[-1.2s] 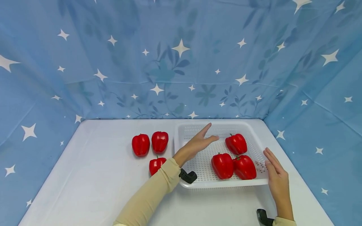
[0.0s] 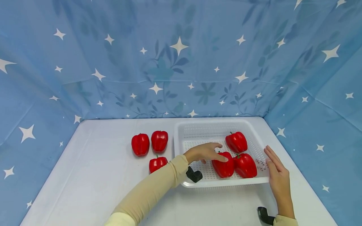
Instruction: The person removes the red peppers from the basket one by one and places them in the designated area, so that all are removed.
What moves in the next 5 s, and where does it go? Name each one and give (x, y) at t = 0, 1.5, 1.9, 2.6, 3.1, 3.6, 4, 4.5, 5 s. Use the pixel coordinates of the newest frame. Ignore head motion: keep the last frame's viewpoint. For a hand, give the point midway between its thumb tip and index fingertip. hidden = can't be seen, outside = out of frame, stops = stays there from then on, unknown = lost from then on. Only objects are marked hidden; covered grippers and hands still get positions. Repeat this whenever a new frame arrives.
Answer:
red bell pepper: (223, 164) (225, 162) (225, 158) (220, 153) (212, 148) (205, 146) (197, 144) (187, 143) (172, 143)
left hand: (228, 156) (229, 157) (228, 152) (224, 146) (215, 141) (207, 138) (199, 136) (187, 135) (171, 136)

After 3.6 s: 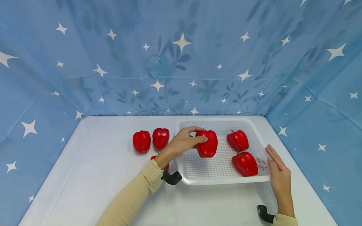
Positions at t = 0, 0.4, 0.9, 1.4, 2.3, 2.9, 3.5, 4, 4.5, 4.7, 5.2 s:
red bell pepper: (206, 144) (199, 142) (189, 141) (173, 141) (142, 148) (136, 160) (139, 165) (140, 165) stops
left hand: (209, 136) (201, 134) (189, 133) (173, 133) (140, 140) (133, 152) (137, 157) (138, 157) (138, 156) (136, 153) (127, 140)

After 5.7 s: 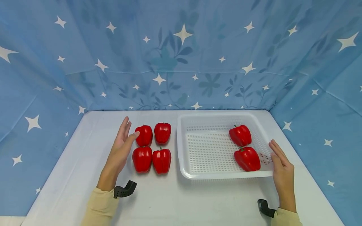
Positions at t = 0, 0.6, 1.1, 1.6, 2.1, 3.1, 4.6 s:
left hand: (135, 124) (153, 115) (169, 109) (188, 106) (209, 106) (238, 115) (246, 129)

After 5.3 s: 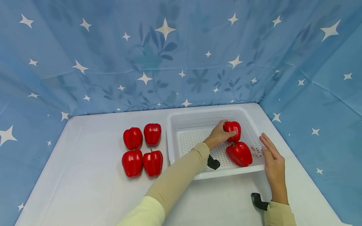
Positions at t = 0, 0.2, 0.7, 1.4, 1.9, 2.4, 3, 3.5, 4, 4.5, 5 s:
red bell pepper: (232, 131) (232, 131) (230, 130) (226, 127) (224, 123) (223, 121) (216, 121) (202, 117) (175, 116) (152, 118) (130, 124)
left hand: (234, 127) (235, 127) (233, 125) (229, 121) (226, 116) (224, 114) (217, 114) (202, 111) (175, 109) (150, 112) (128, 119)

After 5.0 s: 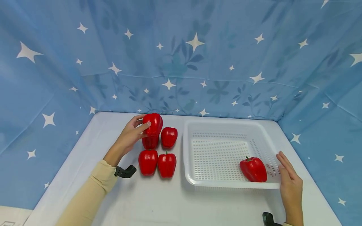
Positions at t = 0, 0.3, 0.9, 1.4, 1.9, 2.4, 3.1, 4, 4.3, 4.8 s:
red bell pepper: (153, 124) (143, 128) (130, 135) (131, 139) stops
left hand: (150, 120) (140, 123) (128, 130) (129, 134) (131, 135) (130, 134) (126, 117) (152, 107) (167, 104) (190, 102)

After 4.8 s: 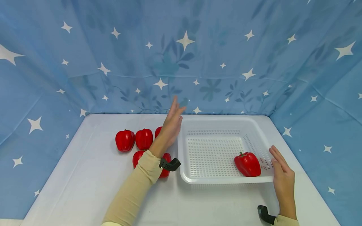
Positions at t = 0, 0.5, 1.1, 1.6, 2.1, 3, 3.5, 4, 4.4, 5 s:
red bell pepper: (248, 164) (248, 164) (248, 164) (248, 164) (248, 164) (249, 165) (248, 164) (242, 157) (242, 158) (245, 156)
left hand: (183, 101) (200, 102) (226, 110) (245, 124) (252, 140) (252, 161) (251, 159) (248, 151) (249, 154) (252, 149)

